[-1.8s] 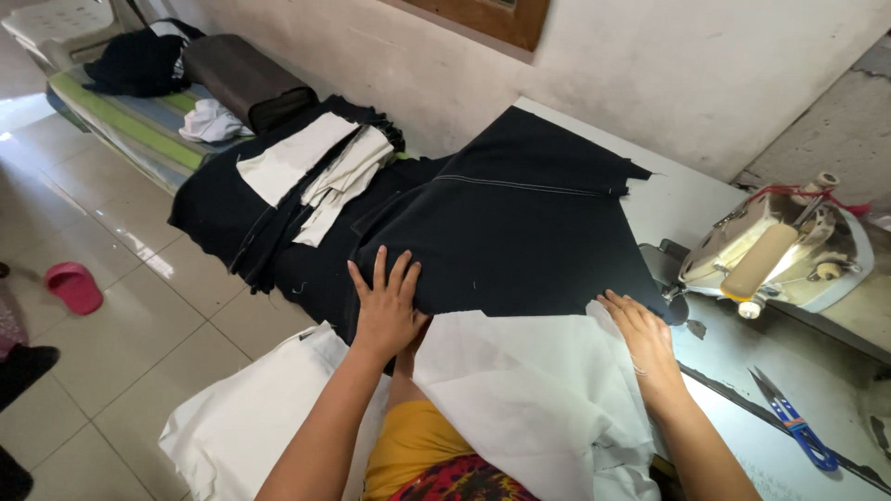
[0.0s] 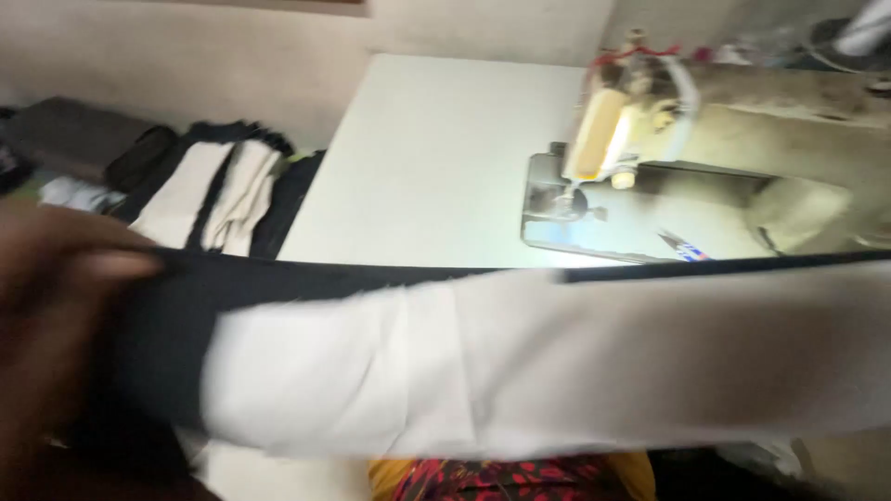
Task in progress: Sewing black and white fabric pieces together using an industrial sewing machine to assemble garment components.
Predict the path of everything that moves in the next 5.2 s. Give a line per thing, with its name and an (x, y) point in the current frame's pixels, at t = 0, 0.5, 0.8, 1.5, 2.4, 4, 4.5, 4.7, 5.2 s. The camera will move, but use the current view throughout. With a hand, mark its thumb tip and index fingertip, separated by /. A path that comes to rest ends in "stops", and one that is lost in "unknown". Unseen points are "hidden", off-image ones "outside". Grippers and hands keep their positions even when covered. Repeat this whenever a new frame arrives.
black garment piece with white pocket lining: (404, 355) (509, 278) (512, 282) (512, 284) (535, 298) (529, 280) (590, 272) (588, 291) (546, 282)
left hand: (226, 232)/(224, 229) (436, 183)/(433, 181) (525, 233)/(506, 221) (532, 228)/(526, 222) (561, 264)/(561, 229) (552, 231)/(552, 218) (497, 321)/(507, 308) (436, 362)/(420, 341) (417, 301)/(403, 244)

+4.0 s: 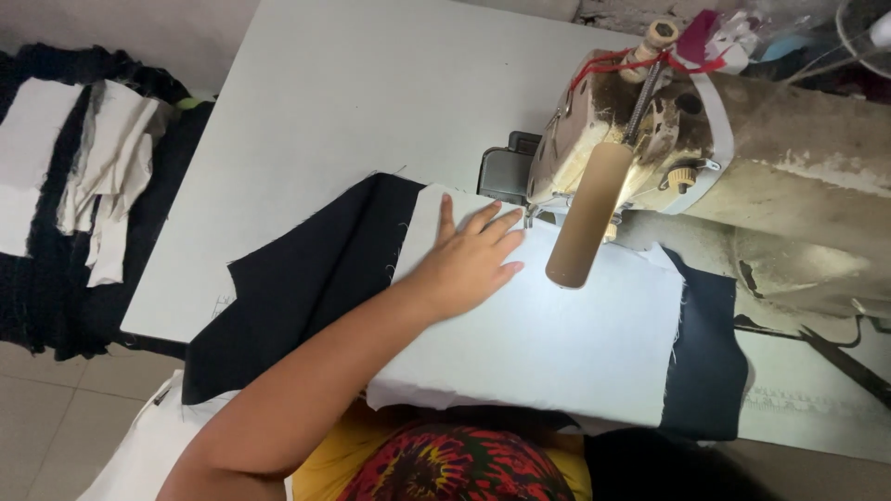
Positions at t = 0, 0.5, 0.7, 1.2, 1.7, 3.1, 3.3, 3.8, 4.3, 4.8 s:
black garment piece with white pocket lining: (480, 320) (555, 335) (550, 347) (501, 329) (359, 253) (364, 256) (366, 257) (360, 246) (358, 238) (347, 225)
left hand: (511, 261)/(512, 238) (437, 396)/(451, 375) (359, 441)/(339, 407) (334, 363)/(308, 294) (303, 217)/(273, 176) (253, 256)/(235, 251) (253, 253)/(239, 247) (254, 230)/(242, 224) (258, 202)/(237, 199) (417, 268)/(417, 228)

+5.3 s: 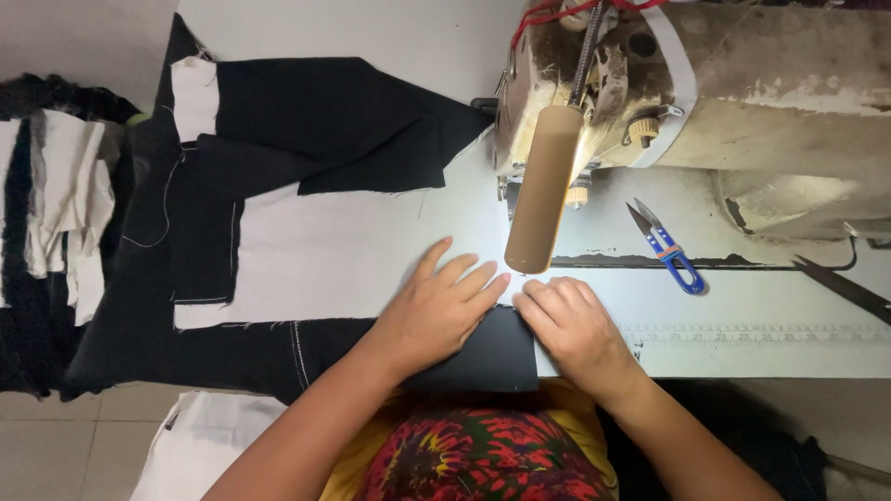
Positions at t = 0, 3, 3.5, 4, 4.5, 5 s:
black garment piece with white pocket lining: (320, 223) (311, 190) (321, 113) (347, 81) (340, 65) (318, 74)
blue thread snips: (668, 248) hidden hidden hidden hidden (658, 226)
left hand: (492, 306)/(504, 282) (496, 248)/(504, 202) (457, 162)/(462, 161) (463, 140)/(481, 125) (463, 137)/(486, 128) (447, 138)/(466, 126)
right hand: (522, 309)/(514, 293) (472, 89)/(460, 54) (580, 161)/(562, 153) (589, 166)/(585, 147) (637, 188)/(659, 163) (664, 232)/(666, 236)

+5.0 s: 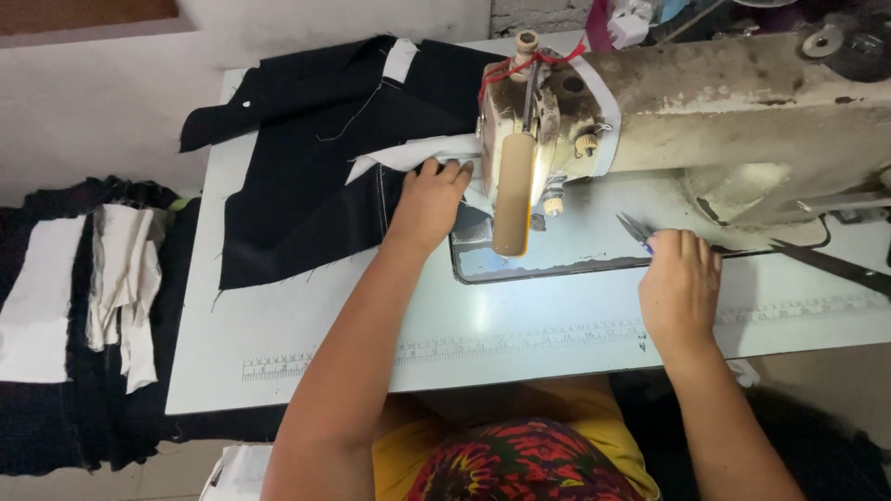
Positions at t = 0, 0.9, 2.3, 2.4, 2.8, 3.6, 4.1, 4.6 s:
black garment piece with white pocket lining: (341, 153) (337, 189) (372, 200) (371, 201) (372, 203) (346, 189) (338, 210) (338, 210)
blue thread snips: (646, 239) hidden (558, 273) (505, 274) (454, 296) (649, 248) stops
left hand: (452, 190)/(466, 178) (443, 262)/(419, 263) (348, 116)/(320, 100) (348, 117)/(320, 100) (349, 119)/(322, 102) (320, 121)/(305, 114) (374, 317)/(388, 271) (303, 44)/outside
right hand: (653, 244)/(657, 248) (520, 246)/(535, 260) (562, 276)/(570, 280) (504, 283)/(514, 280) (459, 307)/(474, 306) (380, 325)/(356, 287) (389, 267)/(387, 239) (366, 327)/(345, 289)

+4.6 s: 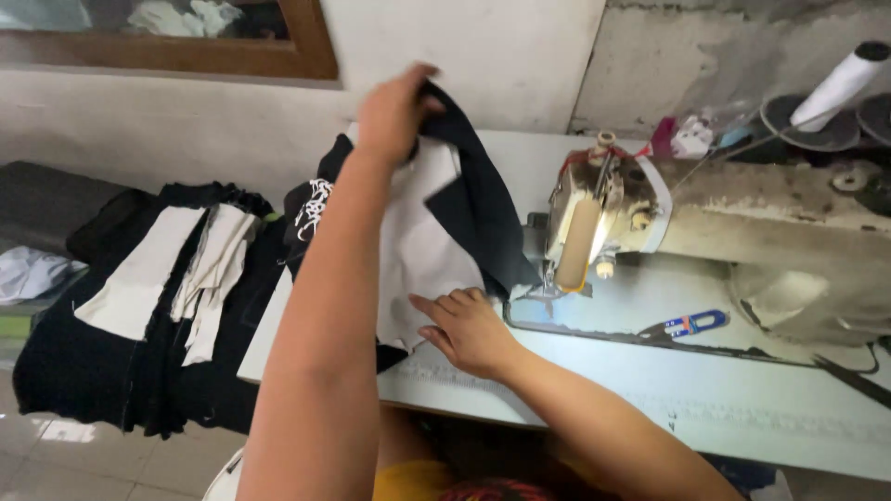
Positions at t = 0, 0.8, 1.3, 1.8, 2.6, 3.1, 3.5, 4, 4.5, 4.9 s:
black garment piece with white pocket lining: (425, 230) (417, 222) (423, 297) (414, 263) (450, 262) (438, 286) (432, 277) (437, 267) stops
left hand: (433, 107)/(432, 72) (561, 232)/(569, 231) outside (488, 323)/(482, 319) (468, 277)/(459, 277) (480, 325)/(474, 316) (461, 317)/(457, 310) (478, 290)/(473, 289) (479, 305)/(478, 299) (474, 300)/(473, 297)
right hand: (422, 330)/(413, 295) (443, 280)/(446, 258) (569, 378)/(565, 335) (540, 386)/(518, 359) (566, 333)/(564, 314) (548, 339)/(554, 302) (530, 366)/(554, 320) (542, 363)/(564, 305) (580, 325)/(599, 290) (585, 322)/(606, 293)

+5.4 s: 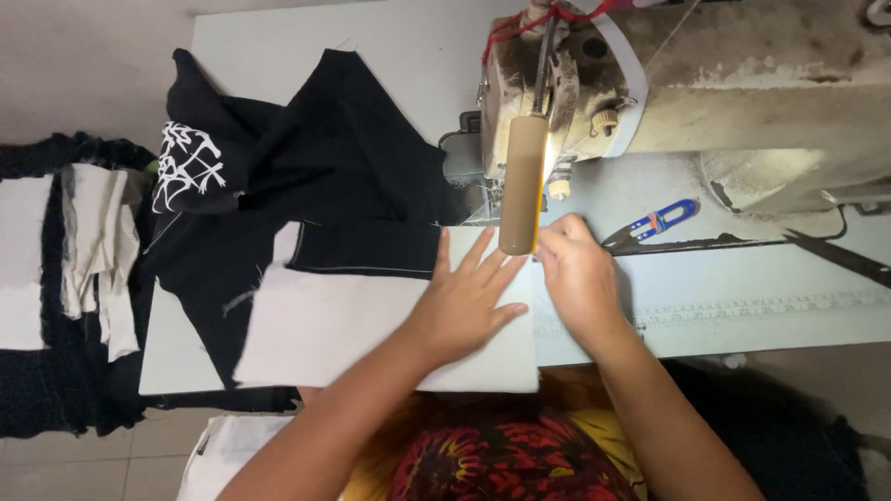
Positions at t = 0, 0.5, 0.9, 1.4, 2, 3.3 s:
black garment piece with white pocket lining: (341, 223) (318, 215) (310, 210) (305, 204) (310, 170) (300, 225)
blue thread snips: (654, 224) (654, 224) (654, 224) (654, 224) (654, 224) (529, 244)
left hand: (527, 301)/(521, 254) (503, 272)/(500, 223) (502, 266)/(498, 214) (491, 304)/(500, 261) (484, 227)/(482, 193) (440, 203)/(397, 196)
right hand: (541, 249)/(537, 249) (545, 242)/(520, 224) (530, 328)/(498, 304) (521, 331)/(497, 307) (523, 275)/(496, 255) (532, 260)/(552, 259)

